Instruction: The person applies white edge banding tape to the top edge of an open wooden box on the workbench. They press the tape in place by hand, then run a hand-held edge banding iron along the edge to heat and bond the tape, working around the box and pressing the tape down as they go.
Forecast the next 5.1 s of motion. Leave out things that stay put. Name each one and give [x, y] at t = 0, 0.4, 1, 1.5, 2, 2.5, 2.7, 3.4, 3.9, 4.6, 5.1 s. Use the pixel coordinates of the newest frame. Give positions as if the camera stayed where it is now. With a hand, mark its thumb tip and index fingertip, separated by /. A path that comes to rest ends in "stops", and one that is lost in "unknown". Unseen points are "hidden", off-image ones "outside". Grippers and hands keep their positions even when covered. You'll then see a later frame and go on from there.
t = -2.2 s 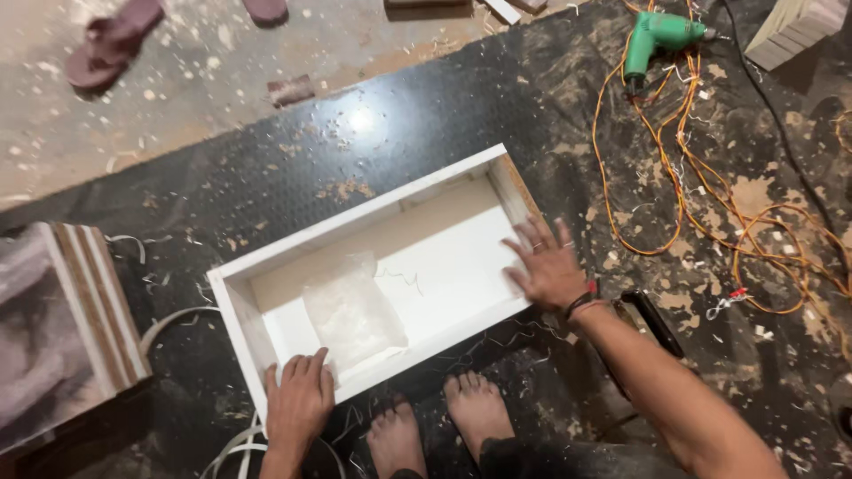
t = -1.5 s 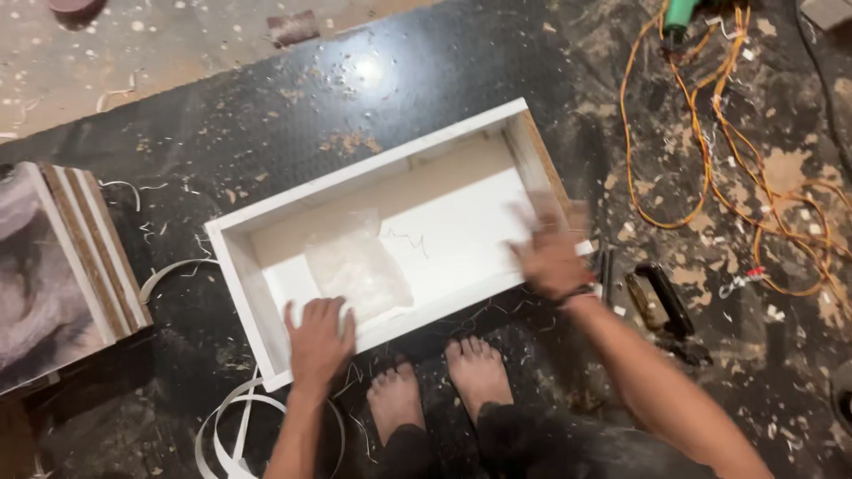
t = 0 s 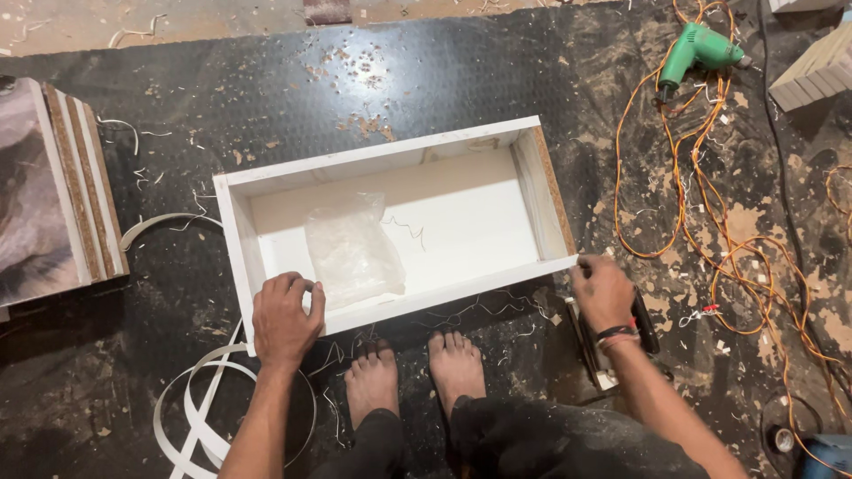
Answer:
white open wooden box: [395, 229] [395, 229] [395, 229] [395, 229] [383, 230] [398, 142] [386, 129] [371, 143] [368, 157] stops
coil of white edge banding tape: [213, 392] [213, 392] [213, 392] [213, 392] [213, 392] [213, 392] [213, 392] [213, 392] [193, 391] [288, 355] [290, 353]
left hand: [319, 286]/[311, 289] [325, 286]/[316, 291] [319, 285]/[311, 291] [322, 285]/[313, 291] [412, 319]/[404, 276] [341, 198]/[331, 158] [357, 284]/[351, 258] [266, 286]/[238, 273] [290, 295]/[292, 280] [347, 326]/[351, 312] [332, 322]/[336, 310]
right hand: [573, 261]/[580, 256] [571, 265]/[577, 255] [578, 261]/[580, 256] [561, 253]/[571, 259] [551, 233]/[572, 251] [462, 288]/[467, 300] [440, 298]/[436, 275] [425, 297]/[429, 271] [403, 296]/[405, 243] [507, 271]/[503, 263] [493, 250]/[500, 224]

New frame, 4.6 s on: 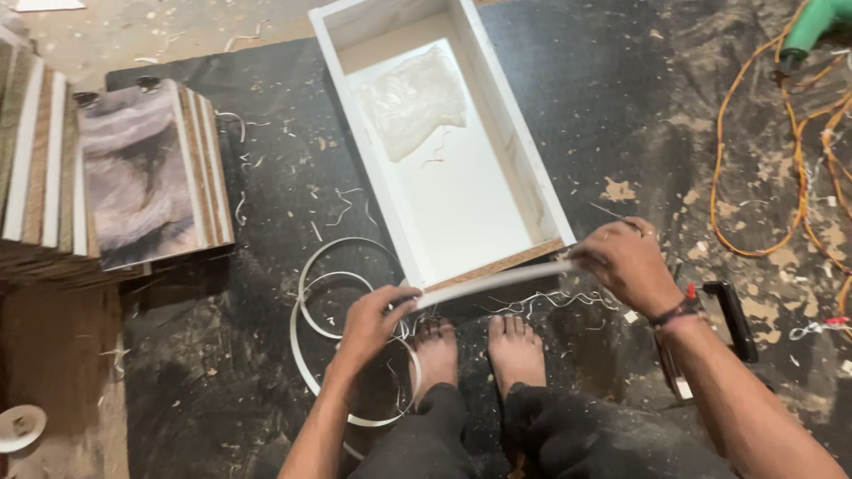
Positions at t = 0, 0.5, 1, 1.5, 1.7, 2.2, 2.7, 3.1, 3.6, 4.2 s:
coil of white edge banding tape: [357, 326] [362, 320] [365, 316] [366, 318] [370, 312] [373, 314] [364, 320] [354, 328] [352, 328] [343, 332]
metal iron with black handle: [712, 326] [712, 326] [712, 326] [712, 326] [712, 326] [712, 326] [710, 332] [651, 331] [590, 253] [542, 250]
left hand: [412, 306]/[416, 293] [398, 302]/[402, 290] [385, 311]/[388, 301] [510, 285]/[519, 261] [522, 268]/[527, 257] [523, 267]/[526, 258] [525, 266]/[527, 260] [516, 264]/[528, 258] [515, 265]/[528, 258] [481, 284]/[483, 277]
right hand: [578, 263]/[574, 255] [564, 240]/[573, 213] [554, 247]/[573, 229] [553, 245]/[573, 225] [555, 247]/[573, 230] [569, 248]/[582, 233] [735, 304]/[743, 310] [669, 301]/[663, 310] [605, 227]/[613, 223] [545, 220]/[559, 212]

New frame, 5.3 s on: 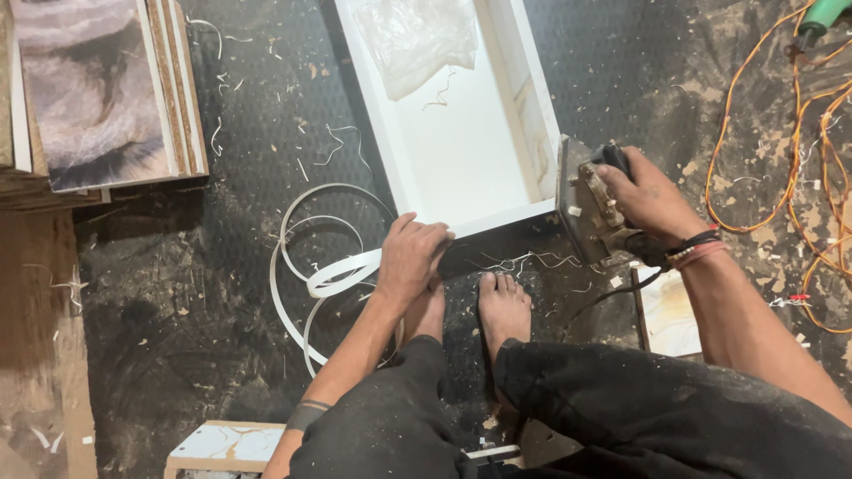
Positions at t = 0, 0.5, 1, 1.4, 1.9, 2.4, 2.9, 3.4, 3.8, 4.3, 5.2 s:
metal iron with black handle: [595, 200] [494, 223] [492, 223] [577, 204] [494, 218] [430, 231] stops
left hand: [449, 241]/[448, 235] [434, 247]/[431, 238] [425, 252]/[418, 241] [425, 250]/[419, 241] [424, 253]/[415, 242] [400, 247]/[392, 242] [406, 244]/[402, 244] [409, 244]/[402, 242] [411, 244]/[403, 244] [411, 241]/[403, 242] [410, 237]/[404, 237]
right hand: [604, 169]/[609, 165] [483, 195]/[493, 197] [483, 198]/[490, 198] [586, 170]/[586, 165] [491, 190]/[500, 196] [428, 208]/[441, 209] [428, 209]/[441, 208] [426, 217]/[444, 211] [428, 217]/[445, 210] stops

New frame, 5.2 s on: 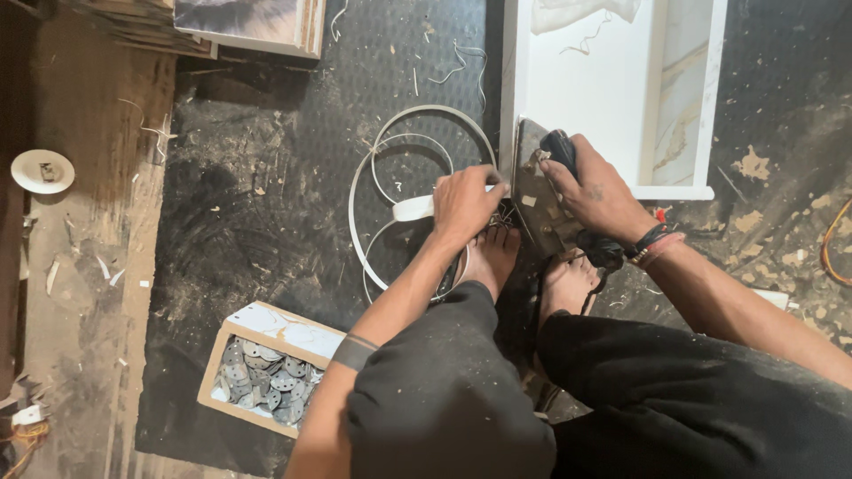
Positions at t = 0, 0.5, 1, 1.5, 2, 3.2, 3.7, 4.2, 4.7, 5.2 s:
coil of white edge banding tape: [417, 206] [416, 203] [394, 202] stops
metal iron with black handle: [549, 186] [545, 187] [543, 188] [593, 192] [684, 200] [548, 197] [662, 200] [664, 198] [568, 205] [566, 209]
left hand: [509, 186]/[500, 184] [502, 196]/[497, 187] [468, 204]/[454, 199] [508, 201]/[511, 182] [511, 201]/[510, 191] [536, 168]/[553, 139] [532, 180]/[542, 165] [561, 193]/[585, 176] [602, 180]/[600, 176] [603, 174]/[597, 173]
right hand: [547, 164]/[563, 162] [543, 165]/[560, 162] [538, 164]/[557, 161] [599, 168]/[603, 163] [706, 168]/[706, 166] [529, 173]/[537, 151] [679, 173]/[683, 169] [678, 176]/[678, 167] [519, 206]/[519, 203] [521, 199]/[521, 194]

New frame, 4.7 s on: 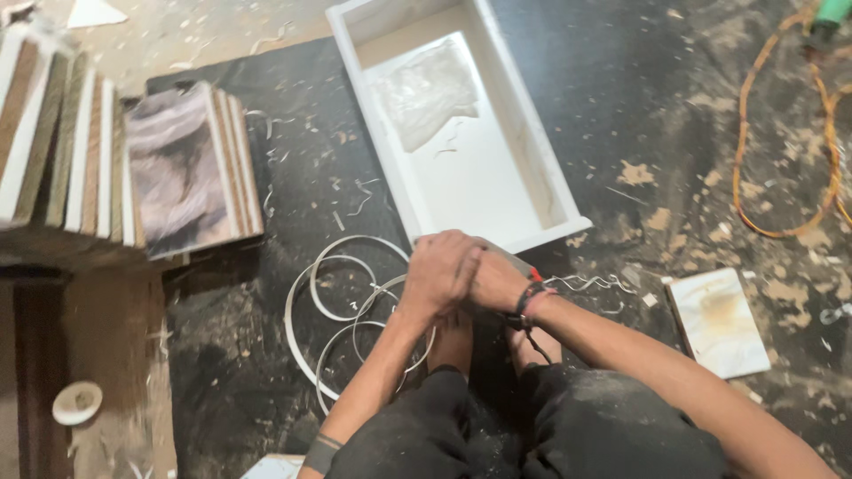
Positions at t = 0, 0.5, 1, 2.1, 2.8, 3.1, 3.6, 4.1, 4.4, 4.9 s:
metal iron with black handle: [486, 273] [484, 278] [490, 278] [567, 235] [462, 271] [457, 275] [456, 270] [464, 259] stops
left hand: [478, 252]/[483, 247] [476, 248]/[478, 246] [481, 245]/[482, 245] [434, 275]/[428, 259] [420, 273]/[416, 257] [411, 267]/[416, 258] [383, 245]/[379, 232] [422, 252]/[426, 236] [421, 251]/[426, 235] [430, 253]/[410, 229]
right hand: [460, 285]/[461, 282] [456, 280]/[457, 274] [458, 278]/[460, 272] [562, 211]/[576, 203] [447, 258]/[470, 249] [452, 265]/[464, 249] [453, 270]/[448, 248] [452, 260]/[440, 250] [451, 261]/[437, 248] [456, 260]/[443, 240]

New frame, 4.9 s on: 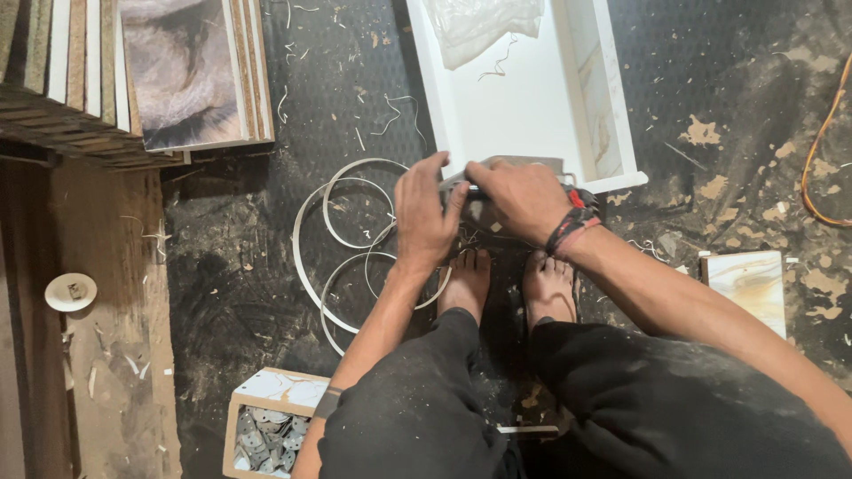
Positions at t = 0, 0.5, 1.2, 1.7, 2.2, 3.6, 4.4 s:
metal iron with black handle: [509, 197] [620, 179] [772, 316] [787, 300] stops
left hand: [462, 184]/[442, 154] [459, 210]/[448, 188] [468, 216]/[472, 198] [486, 162]/[476, 135] [493, 182]/[489, 154] [485, 237]/[482, 191] [569, 231]/[575, 177]
right hand: [488, 196]/[477, 172] [634, 174]/[648, 144] [778, 299]/[791, 278] [490, 181]/[499, 175] [579, 164]/[587, 125] [565, 152]/[592, 106] [624, 124]/[648, 112]

